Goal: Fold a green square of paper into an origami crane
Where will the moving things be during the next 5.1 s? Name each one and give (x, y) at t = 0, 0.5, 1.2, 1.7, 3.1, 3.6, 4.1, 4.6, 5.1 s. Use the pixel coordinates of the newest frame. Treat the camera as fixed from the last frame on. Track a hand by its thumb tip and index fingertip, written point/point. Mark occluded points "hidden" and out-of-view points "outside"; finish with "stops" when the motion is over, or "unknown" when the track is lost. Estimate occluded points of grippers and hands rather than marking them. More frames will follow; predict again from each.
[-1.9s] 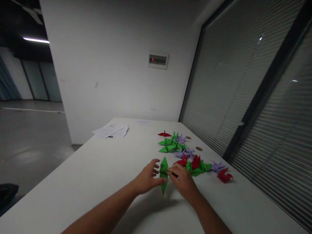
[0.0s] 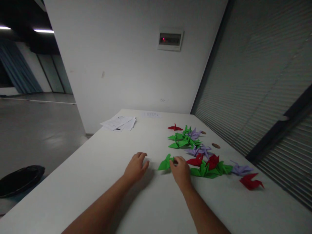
green origami crane paper: (167, 164) (198, 172) (198, 172) (198, 172) (196, 169) (198, 171) (156, 162) (154, 162) (154, 165)
left hand: (147, 162)/(148, 158) (149, 169)/(146, 159) (147, 168)/(145, 158) (147, 168)/(144, 158) (147, 165)/(149, 164) (148, 168)/(151, 169) (152, 163)/(155, 158) (156, 172)/(152, 159) (156, 173)/(151, 164)
right hand: (173, 161)/(173, 164) (155, 167)/(158, 158) (156, 168)/(162, 158) (156, 168)/(162, 158) (202, 166)/(198, 161) (202, 166)/(198, 165) (160, 162)/(163, 162) (156, 166)/(156, 163) (155, 171)/(158, 168)

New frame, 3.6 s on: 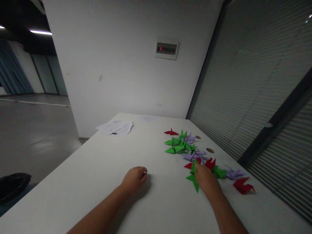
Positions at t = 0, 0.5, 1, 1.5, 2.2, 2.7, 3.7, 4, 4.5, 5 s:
green origami crane paper: (194, 177) (153, 168) (151, 169) (151, 172) (152, 175) (151, 170) (154, 173) (154, 173) (155, 179) (155, 177)
left hand: (145, 175)/(148, 175) (149, 170)/(152, 164) (153, 179)/(149, 165) (153, 180)/(148, 170) (150, 170)/(148, 174) (151, 173)/(148, 169) (151, 172)/(147, 166) (151, 174)/(150, 168) (154, 179)/(152, 165) (152, 178)/(152, 171)
right hand: (198, 172)/(194, 171) (157, 168)/(160, 168) (153, 173)/(153, 169) (152, 178)/(155, 175) (154, 179)/(156, 177) (153, 173)/(156, 179) (153, 173)/(153, 181) (153, 175)/(155, 173) (157, 171)/(159, 172) (158, 169)/(162, 173)

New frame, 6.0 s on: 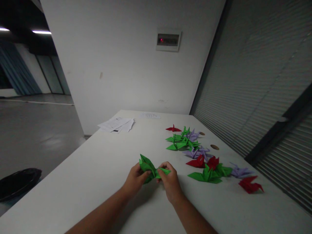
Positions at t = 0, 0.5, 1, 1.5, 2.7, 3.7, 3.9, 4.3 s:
left hand: (151, 171)/(150, 171) (149, 170)/(147, 166) (152, 172)/(148, 163) (152, 173)/(148, 170) (150, 179)/(152, 177) (149, 170)/(145, 169) (149, 168)/(144, 163) (152, 174)/(152, 167)
right hand: (157, 168)/(161, 170) (156, 167)/(160, 169) (153, 172)/(157, 169) (154, 170)/(156, 166) (150, 176)/(150, 169) (154, 172)/(153, 167) (154, 170)/(153, 166) (153, 169)/(156, 168)

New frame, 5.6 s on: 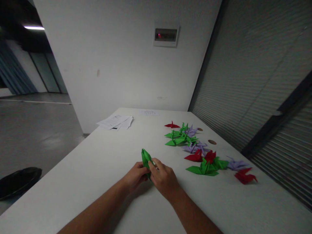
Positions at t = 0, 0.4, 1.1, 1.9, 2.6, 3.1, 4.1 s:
green origami crane paper: (148, 162) (149, 165) (150, 166) (151, 164) (150, 167) stops
left hand: (152, 170)/(152, 170) (153, 172)/(152, 174) (154, 174)/(156, 174) (149, 167)/(145, 158) (150, 167)/(146, 162) (149, 166)/(143, 165) (152, 168)/(151, 162)
right hand: (154, 170)/(147, 162) (155, 170)/(151, 165) (157, 166)/(154, 166) (152, 167)/(153, 167) (154, 167)/(160, 168) (154, 168)/(154, 160) (154, 166)/(156, 163)

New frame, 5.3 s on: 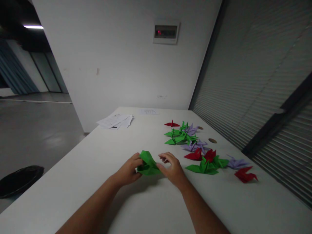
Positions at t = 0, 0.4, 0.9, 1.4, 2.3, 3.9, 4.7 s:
green origami crane paper: (149, 165) (152, 167) (151, 170) (154, 176) (153, 173) (99, 146) (93, 146)
left hand: (142, 171)/(142, 171) (141, 175)/(144, 175) (149, 189)/(147, 179) (144, 164)/(141, 176) (146, 185)/(148, 167) (88, 149)/(92, 146) (137, 162)/(135, 154)
right hand: (159, 163)/(159, 157) (159, 163)/(158, 163) (161, 164)/(160, 168) (165, 167)/(163, 165) (162, 169)/(157, 155) (156, 177)/(157, 160) (159, 164)/(161, 153)

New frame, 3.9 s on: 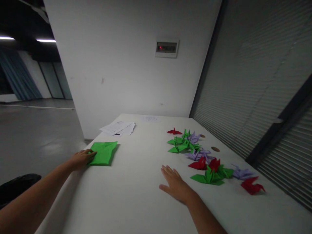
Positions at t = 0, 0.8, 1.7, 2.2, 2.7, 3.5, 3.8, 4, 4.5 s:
left hand: (92, 157)/(96, 153) (141, 171)/(139, 162) (140, 172)/(136, 161) stops
right hand: (161, 186)/(161, 169) (163, 172)/(165, 162) (160, 172)/(164, 163) stops

